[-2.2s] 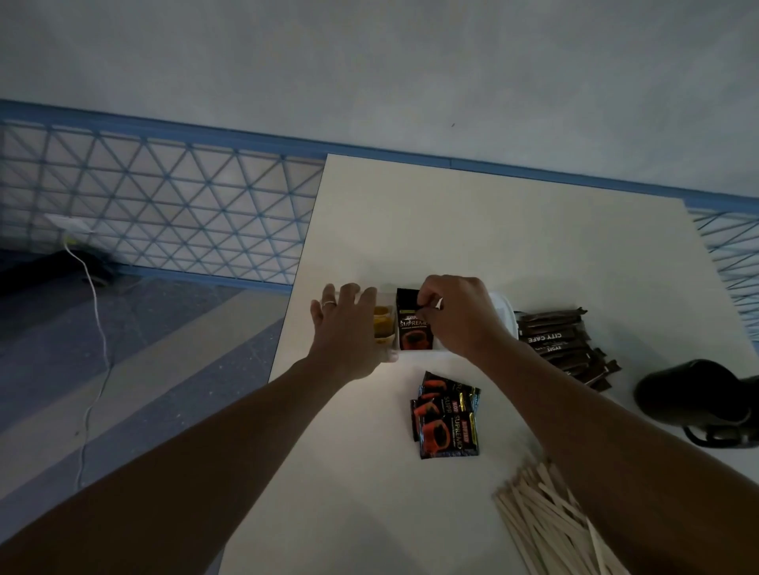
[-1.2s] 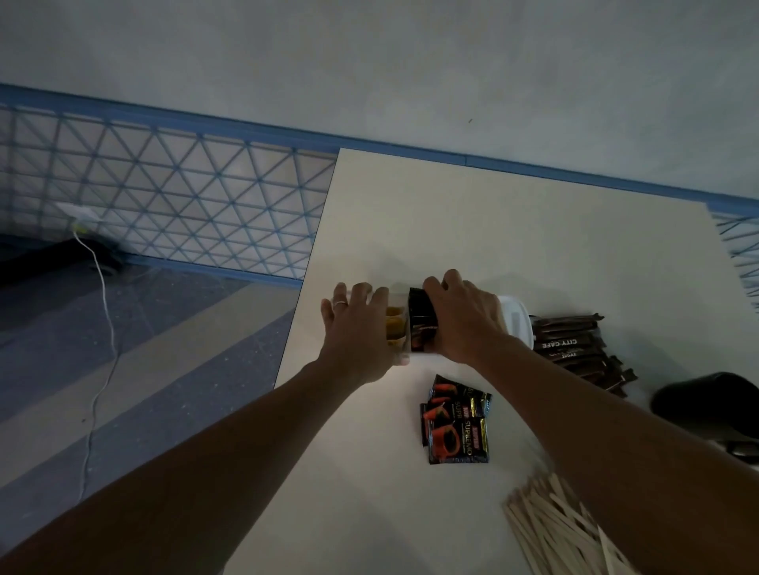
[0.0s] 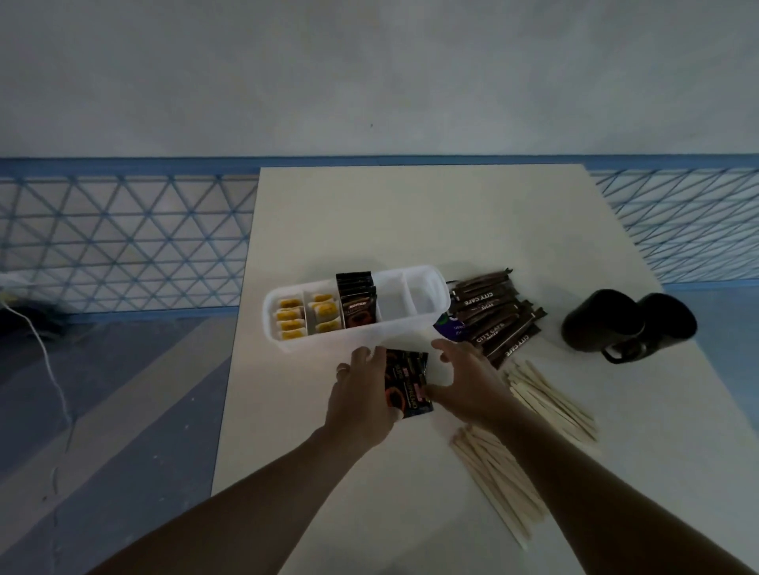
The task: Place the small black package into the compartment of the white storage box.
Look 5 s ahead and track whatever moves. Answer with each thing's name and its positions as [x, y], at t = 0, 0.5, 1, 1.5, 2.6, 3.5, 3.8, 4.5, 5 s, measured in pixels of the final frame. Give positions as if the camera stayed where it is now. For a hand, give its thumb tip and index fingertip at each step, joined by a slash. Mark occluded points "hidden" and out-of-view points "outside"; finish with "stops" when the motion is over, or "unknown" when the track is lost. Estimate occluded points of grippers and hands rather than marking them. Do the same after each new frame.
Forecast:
stack of small black coffee sachets: [407, 382] [404, 383] [408, 378] [411, 382] [375, 319] [358, 302] stops
left hand: [403, 407]/[383, 347] [397, 404]/[391, 366] [401, 393]/[397, 363] [397, 394]/[397, 364] [381, 340]/[381, 316] [350, 330]/[311, 272] stops
right hand: [421, 385]/[434, 339] [411, 397]/[411, 351] [407, 394]/[416, 358] [411, 382]/[409, 367] [387, 340]/[381, 320] [365, 295]/[362, 280] [370, 302]/[357, 292] [361, 302]/[358, 298] [356, 299]/[356, 266]

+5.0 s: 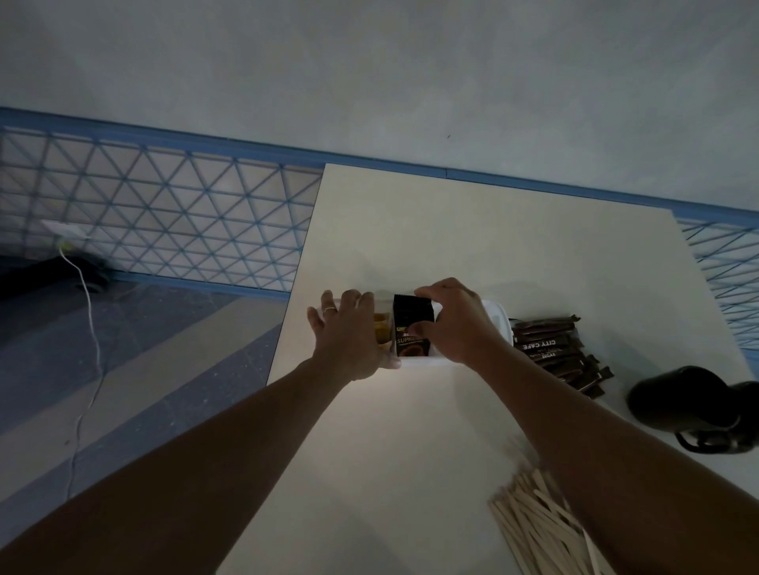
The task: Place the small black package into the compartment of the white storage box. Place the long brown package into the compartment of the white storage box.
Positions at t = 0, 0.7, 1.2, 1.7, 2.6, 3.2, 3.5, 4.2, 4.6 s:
bunch of long brown sachets: hidden hidden hidden [564, 380] [558, 359] [559, 364] [560, 363] [555, 371] [557, 373]
bunch of long brown sachets: hidden hidden hidden [596, 407] [591, 378] [599, 368] [599, 369] [604, 375] [605, 378]
left hand: [401, 358]/[369, 292] [402, 351]/[375, 290] [468, 362]/[471, 346] [558, 410]/[549, 381] [547, 370]/[547, 351] [550, 367]/[545, 354] [553, 363]/[543, 348] [536, 380]/[523, 357] [551, 391]/[533, 359]
right hand: [412, 327]/[416, 290] [448, 334]/[459, 301] [530, 413]/[534, 405] [597, 429]/[604, 447] [580, 388]/[585, 397] [571, 378]/[581, 381] [581, 376]/[584, 372] [592, 373]/[606, 358] [584, 380]/[594, 392]

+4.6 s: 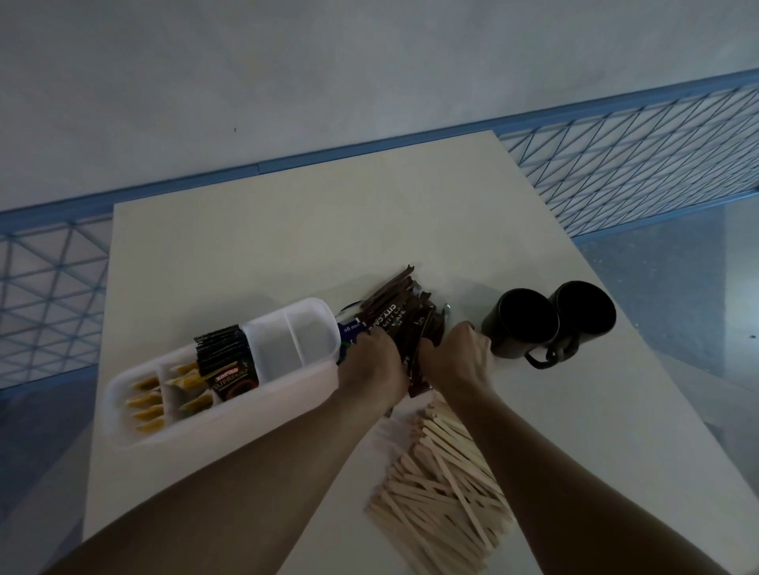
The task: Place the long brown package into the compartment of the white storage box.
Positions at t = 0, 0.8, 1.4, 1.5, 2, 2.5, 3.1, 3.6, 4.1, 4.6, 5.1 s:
bunch of long brown sachets: [403, 344] [400, 341] [398, 318] [392, 307] [278, 294] [255, 309] [262, 348] [271, 337] [267, 338] [263, 336] [258, 335]
bunch of long brown sachets: [431, 338] [425, 328] [434, 294] [431, 285] [322, 277] [283, 299] [274, 324] [282, 331] [283, 330] [280, 329] [277, 328]
left hand: [402, 364]/[380, 338] [396, 357]/[381, 343] [400, 331]/[389, 330] [388, 323]/[384, 319] [283, 296]/[288, 292] [261, 322]/[258, 312] [240, 316]/[241, 292] [238, 317]/[235, 284] [237, 320]/[248, 303] [308, 301]/[313, 300] [393, 374]/[391, 371]
right hand: [429, 340]/[442, 349] [410, 338]/[429, 342] [418, 296]/[424, 308] [414, 288]/[414, 302] [310, 285]/[300, 288] [271, 312]/[259, 306] [259, 315]/[260, 286] [280, 326]/[293, 304] [274, 318]/[270, 297] [371, 319]/[367, 323] [449, 378]/[448, 390]

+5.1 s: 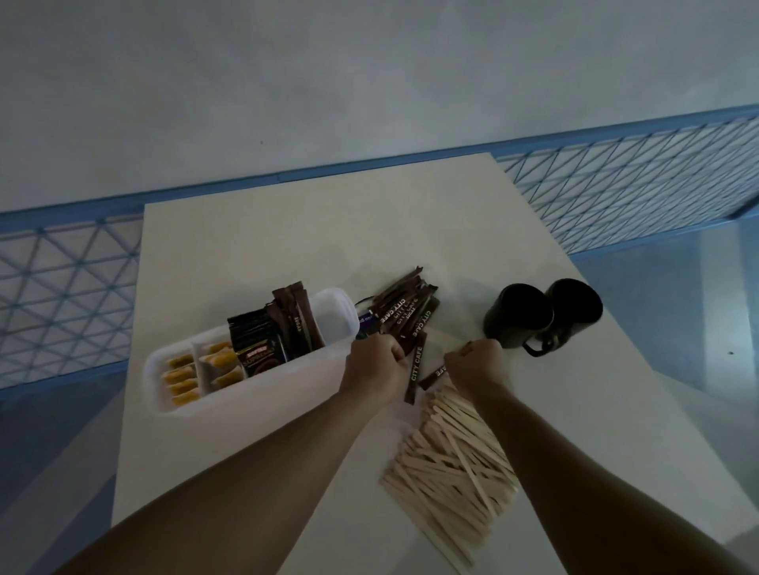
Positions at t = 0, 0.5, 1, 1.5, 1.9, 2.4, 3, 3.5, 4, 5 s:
bunch of long brown sachets: [397, 308] [411, 327] [409, 303] [408, 294] [410, 293] [408, 290] [414, 291] [418, 286] [406, 276] [301, 272]
bunch of long brown sachets: [433, 377] [445, 357] [440, 335] [431, 316] [427, 312] [426, 314] [436, 306] [432, 307] [433, 305] [337, 263]
left hand: [408, 356]/[405, 354] [424, 359]/[414, 354] [417, 329]/[410, 321] [393, 306]/[392, 301] [394, 307]/[397, 302] [396, 306]/[397, 293] [407, 308]/[404, 304] [407, 295]/[408, 291] [417, 301]/[409, 289] [312, 277]/[312, 276]
right hand: [456, 364]/[456, 373] [444, 354]/[450, 355] [436, 329]/[445, 333] [421, 314]/[428, 321] [421, 313]/[439, 307] [420, 319]/[433, 321] [426, 307]/[432, 309] [430, 308]/[432, 309] [432, 304]/[432, 305] [333, 265]/[322, 267]

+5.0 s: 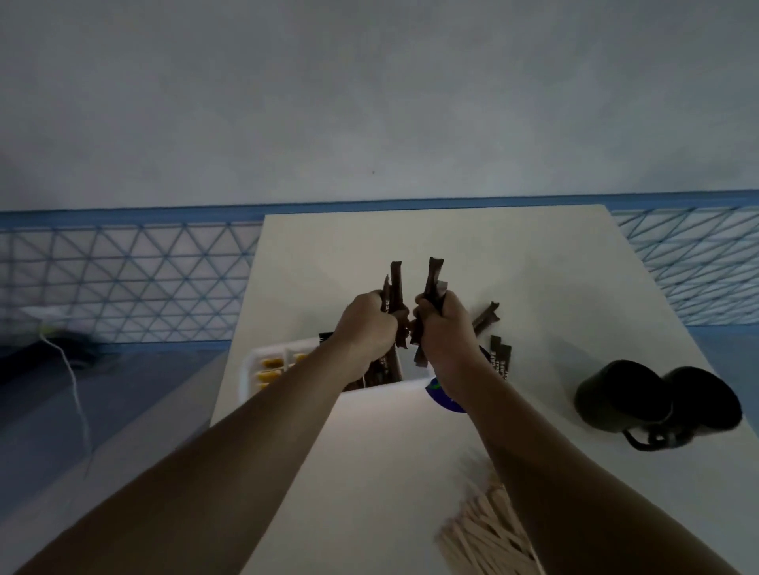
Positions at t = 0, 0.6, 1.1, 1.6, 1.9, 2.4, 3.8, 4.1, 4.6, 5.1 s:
bunch of long brown sachets: [395, 305] [364, 334] [369, 347] [376, 351] [379, 344] stops
bunch of long brown sachets: [431, 302] [398, 322] [385, 340] [388, 349] [390, 342] stops
few long brown sachets: [485, 319] [485, 319] [485, 319] [485, 319] [485, 319] [490, 317] [493, 322] [499, 318] [499, 305] [409, 303]
few long brown sachets: [499, 357] [499, 357] [499, 357] [499, 357] [501, 363] [502, 371] [527, 333] [535, 328] [531, 317] [449, 308]
left hand: [404, 312]/[403, 309] [379, 339]/[377, 330] [364, 333]/[368, 311] [362, 324]/[370, 313] [399, 300]/[405, 291] [472, 331]/[469, 325] [478, 336]/[473, 324] [488, 331]/[481, 326] [505, 310]/[495, 309] [417, 299]/[408, 295]
right hand: [426, 303]/[415, 303] [391, 338]/[377, 324] [386, 331]/[383, 311] [396, 335]/[390, 310] [458, 331]/[461, 316] [498, 360]/[520, 357] [527, 337]/[521, 343] [534, 339]/[525, 339] [524, 328]/[514, 320] [450, 304]/[434, 293]

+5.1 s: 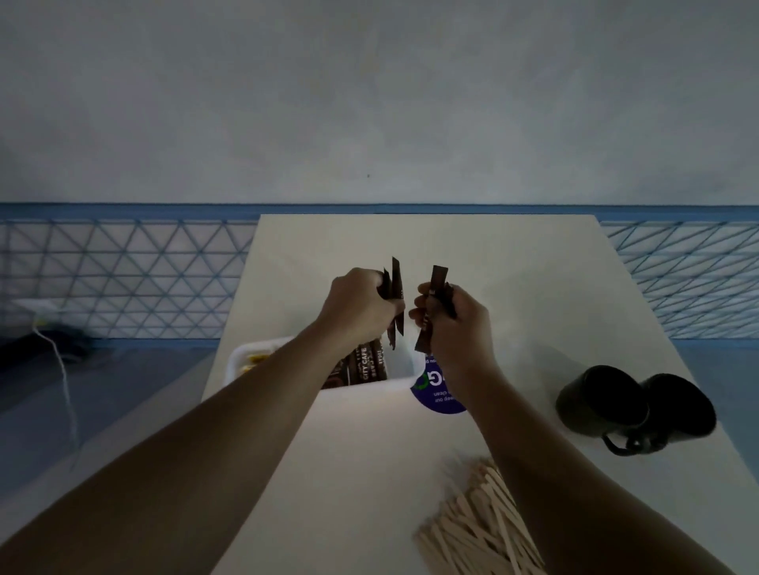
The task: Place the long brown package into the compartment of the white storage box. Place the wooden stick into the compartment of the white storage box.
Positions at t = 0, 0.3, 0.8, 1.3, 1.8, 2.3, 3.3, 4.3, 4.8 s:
few long brown sachets: [394, 302] [349, 322] [351, 334] [352, 342] stops
few long brown sachets: [433, 308] [386, 314] [374, 336] [372, 335] [375, 342] stops
bunch of wooden stir sticks: [479, 525] [479, 525] [479, 525] [479, 525] [479, 525] [479, 525] [495, 519] [475, 513] [471, 515]
left hand: [403, 299]/[395, 294] [361, 329]/[357, 326] [352, 342]/[353, 347] [354, 330]/[361, 315] [354, 334]/[353, 312] [377, 335]/[374, 318] [499, 523]/[485, 521] [499, 483]/[489, 466] [510, 497]/[472, 460]
right hand: [435, 305]/[420, 293] [386, 318]/[369, 305] [373, 343]/[354, 334] [371, 336]/[370, 323] [379, 347]/[380, 345] [412, 359]/[415, 354] [540, 515]/[549, 478] [535, 507]/[531, 502] [521, 499]/[530, 494]

